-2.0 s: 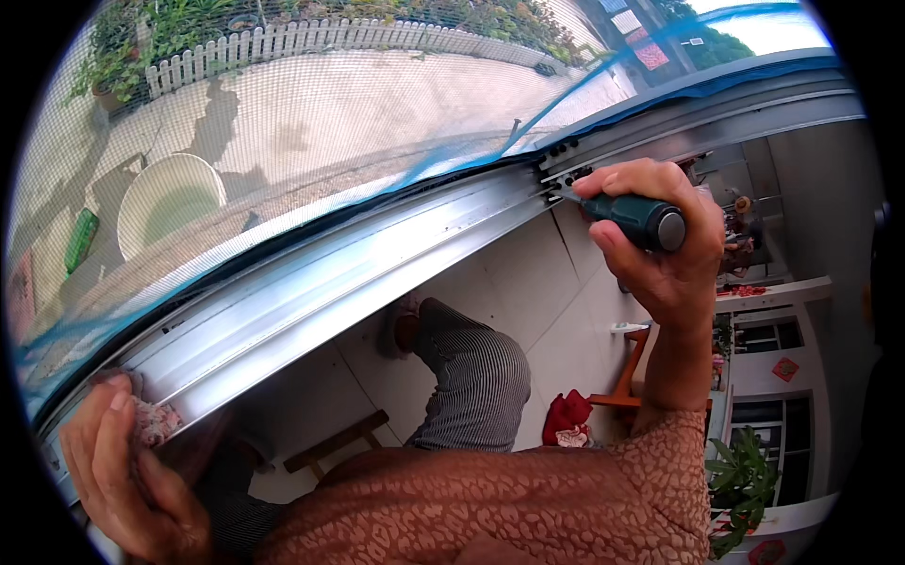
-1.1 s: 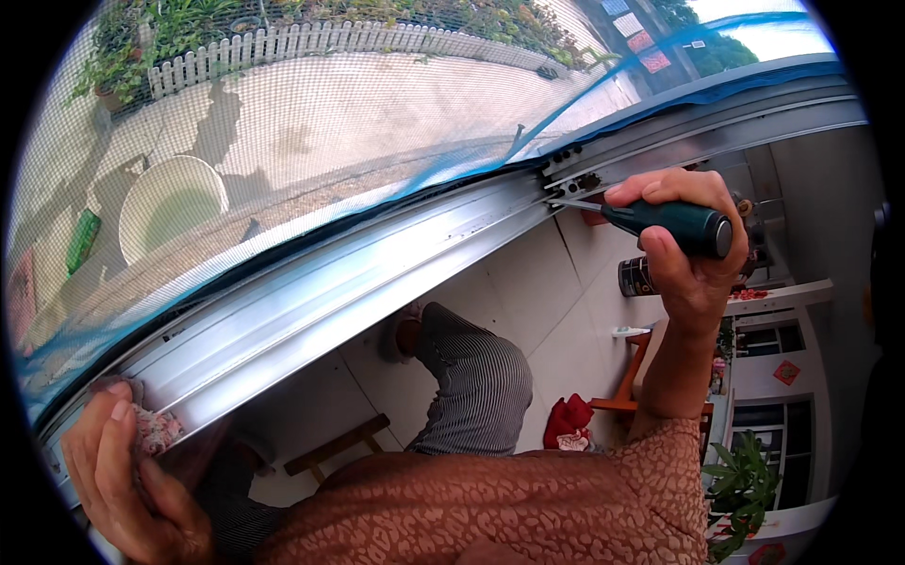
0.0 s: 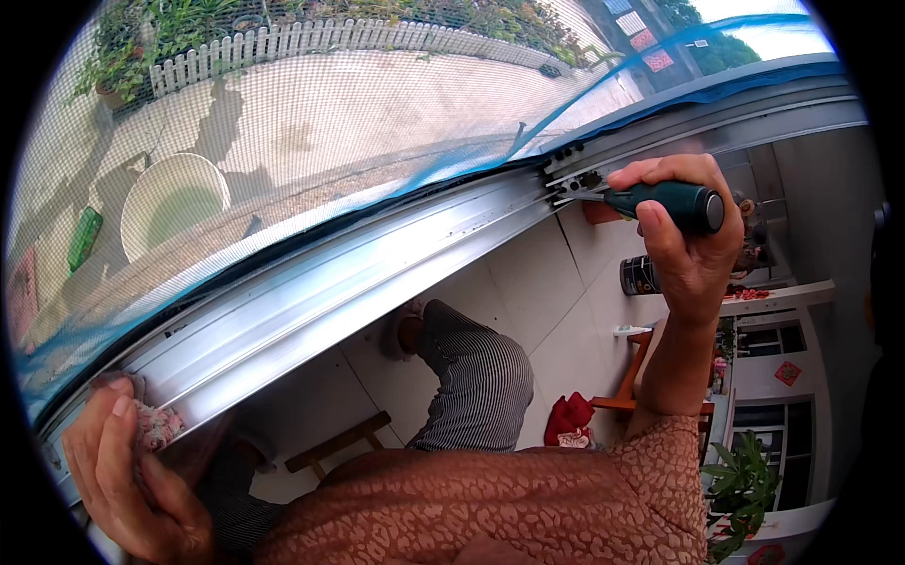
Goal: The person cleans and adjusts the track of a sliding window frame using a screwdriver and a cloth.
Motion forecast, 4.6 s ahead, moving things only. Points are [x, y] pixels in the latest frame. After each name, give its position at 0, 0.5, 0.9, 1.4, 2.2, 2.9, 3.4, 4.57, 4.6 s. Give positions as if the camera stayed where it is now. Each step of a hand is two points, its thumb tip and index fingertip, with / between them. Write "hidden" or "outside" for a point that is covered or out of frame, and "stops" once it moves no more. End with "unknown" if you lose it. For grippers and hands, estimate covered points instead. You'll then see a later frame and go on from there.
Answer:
green-handled screwdriver: [648, 202] [678, 194] [659, 201] [649, 188] [664, 186] [656, 179] [651, 178] [653, 167] [650, 167]
right hand: [635, 207]/[645, 177] [718, 198]/[715, 169] [678, 198]/[683, 169] [657, 181]/[658, 158] [691, 186]/[685, 155] [677, 175]/[673, 145] [667, 184]/[657, 143] [680, 178]/[662, 132] [678, 176]/[660, 132]

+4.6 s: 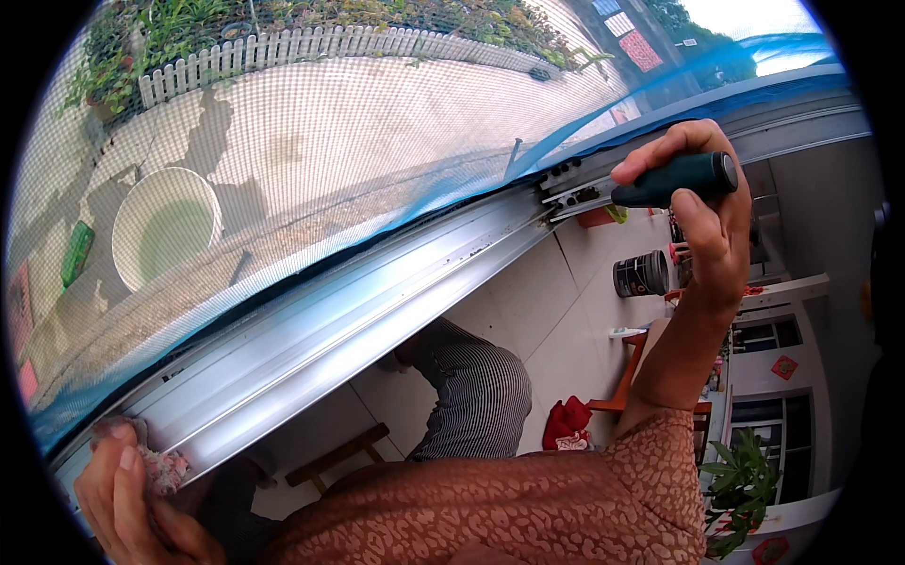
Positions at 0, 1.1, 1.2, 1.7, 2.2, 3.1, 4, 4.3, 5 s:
green-handled screwdriver: [651, 188] [649, 192] [632, 182] [644, 183] [677, 207] [688, 305] [707, 307] [702, 289] [642, 191]
pink and white cloth: [156, 462] [157, 464] [157, 463] [156, 462] [137, 461] [369, 356] [547, 237] [541, 208] [541, 249]
left hand: [129, 481]/[123, 430] [132, 482]/[124, 432] [132, 482]/[124, 432] [130, 479]/[122, 428] [126, 494]/[90, 430] [305, 307]/[320, 297] [565, 219]/[557, 198] [559, 191]/[548, 181] [571, 198]/[564, 203]
right hand: [679, 197]/[661, 151] [644, 209]/[631, 163] [627, 202]/[617, 165] [677, 188]/[653, 143] [724, 219]/[708, 164] [730, 309]/[722, 273] [737, 317]/[734, 290] [728, 297]/[724, 272] [627, 202]/[658, 167]

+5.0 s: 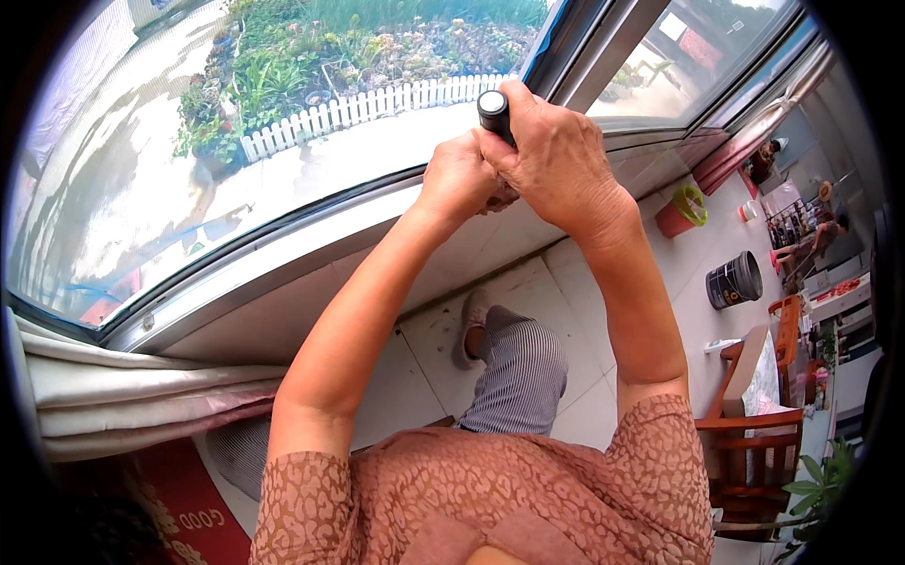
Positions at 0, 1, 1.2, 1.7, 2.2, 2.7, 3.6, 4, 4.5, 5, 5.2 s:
green-handled screwdriver: [495, 121] [490, 136] [445, 143] [544, 223] [507, 286] [509, 284] [625, 232] [567, 201] [529, 241] [504, 151] [523, 150]
pink and white cloth: [499, 199] [419, 203] [367, 218] [255, 270] [246, 318] [244, 310] [490, 169] [480, 179] [507, 166] [480, 151] [494, 170]
left hand: [510, 157]/[508, 163] [385, 206]/[386, 198] [317, 217]/[326, 213] [203, 257]/[209, 242] [192, 311]/[184, 313] [201, 299]/[196, 294] [459, 168]/[479, 154] [455, 157]/[484, 130] [496, 226]/[509, 187] [481, 190]/[477, 178] [478, 184]/[473, 177]
right hand: [481, 131]/[504, 103] [481, 98]/[493, 116] [431, 111]/[443, 119] [628, 195]/[584, 187] [542, 254]/[519, 263] [545, 258]/[523, 264] [683, 257]/[661, 226] [586, 220]/[594, 192] [508, 250]/[531, 223] [485, 150]/[512, 146] [500, 143]/[532, 150]

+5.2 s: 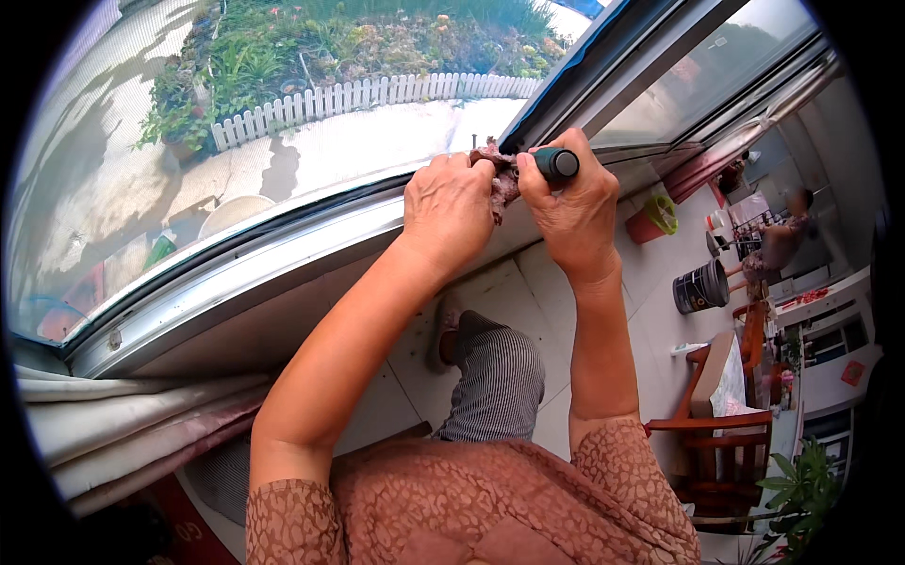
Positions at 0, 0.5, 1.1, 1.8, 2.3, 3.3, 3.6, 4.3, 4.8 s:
green-handled screwdriver: [544, 165] [485, 176] [528, 128] [471, 126] [475, 105] [479, 104] [508, 112] [485, 104] [405, 116]
pink and white cloth: [499, 179] [382, 220] [488, 188] [496, 194] [478, 193] [453, 198] [483, 188] [489, 187] [462, 202]
left hand: [482, 193]/[477, 185] [320, 229]/[320, 227] [443, 196]/[448, 187] [470, 193]/[466, 189] [426, 198]/[427, 192] [395, 203]/[399, 199] [426, 196]/[430, 194] [433, 206]/[438, 199] [403, 205]/[409, 197]
right hand: [521, 155]/[553, 165] [480, 163]/[490, 164] [501, 128]/[533, 130] [459, 135]/[491, 125] [458, 111]/[488, 106] [447, 109]/[488, 101] [480, 113]/[510, 104] [468, 113]/[497, 102] [424, 139]/[445, 124]

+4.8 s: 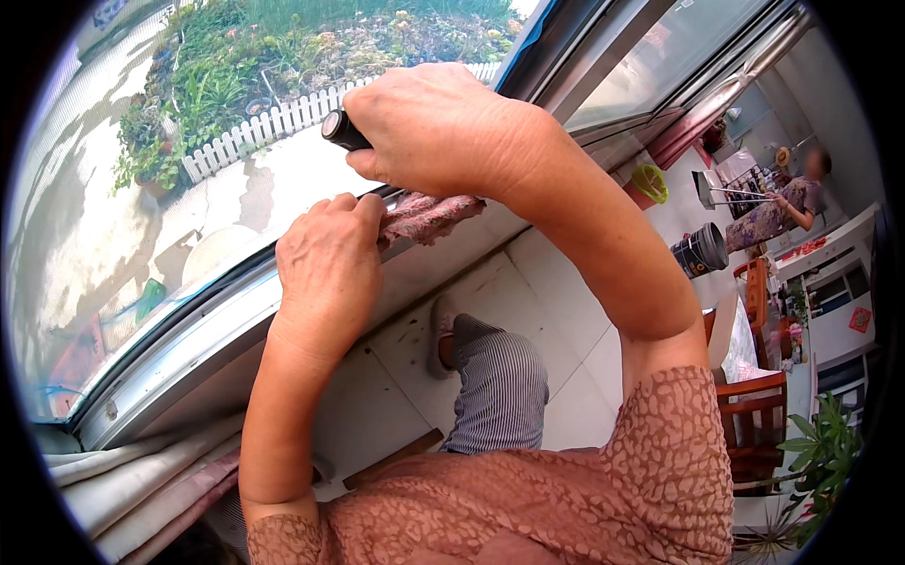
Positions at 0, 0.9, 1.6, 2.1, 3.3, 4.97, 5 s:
green-handled screwdriver: [348, 133] [356, 135] [443, 168] [530, 163] [538, 264] [529, 371] [526, 374]
pink and white cloth: [427, 216] [428, 217] [346, 248] [421, 207] [190, 395] [160, 356] [150, 363]
left hand: [364, 229]/[370, 219] [374, 224]/[378, 222] [290, 295]/[292, 287] [364, 245]/[373, 238] [110, 375]/[125, 372] [173, 382]/[165, 358] [162, 388]/[155, 365]
right hand: [372, 156]/[395, 134] [358, 164]/[387, 136] [446, 188]/[442, 146] [543, 155]/[549, 152] [636, 272]/[592, 234] [590, 360]/[565, 340] [587, 363]/[561, 343]

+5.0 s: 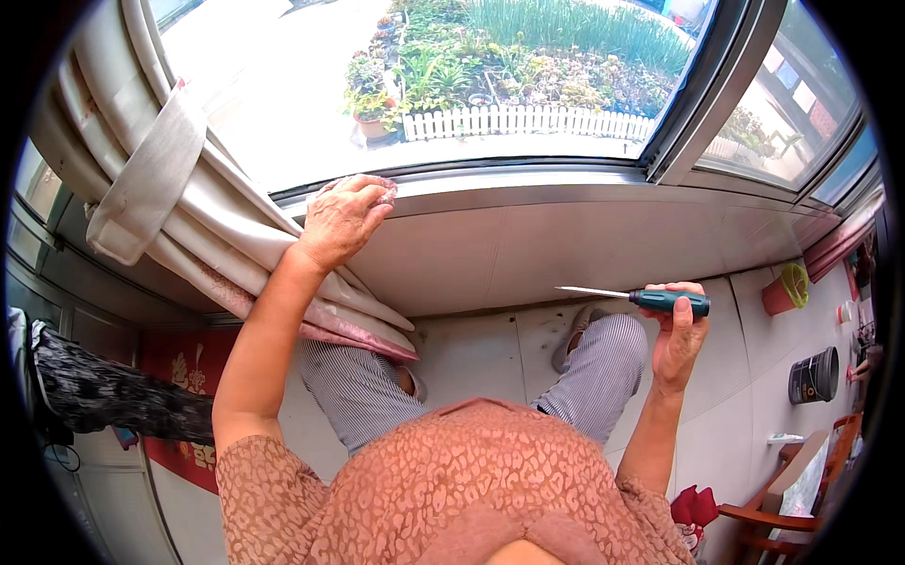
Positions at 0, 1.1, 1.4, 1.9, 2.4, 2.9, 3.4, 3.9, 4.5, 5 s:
green-handled screwdriver: [642, 298] [604, 278] [582, 273] [563, 275] [555, 268] [527, 263] [522, 262] [457, 186] [357, 148] [305, 182]
pink and white cloth: [386, 189] [260, 192] [335, 186] [330, 197] [328, 195] [286, 171] [330, 189] [284, 216] [335, 206] [272, 229]
left hand: [385, 207]/[385, 195] [221, 183]/[244, 170] [329, 190]/[336, 187] [342, 207]/[336, 199] [321, 195]/[319, 198] [288, 170]/[285, 164] [316, 194]/[326, 187] [293, 214]/[279, 206] [332, 223]/[326, 196] [277, 249]/[265, 230]
right hand: [684, 299]/[671, 287] [648, 270]/[634, 261] [622, 265]/[609, 254] [600, 266]/[592, 256] [592, 261]/[584, 249] [560, 255]/[553, 244] [558, 255]/[551, 242] [500, 187]/[494, 161] [381, 142]/[383, 121] [319, 189]/[316, 163]

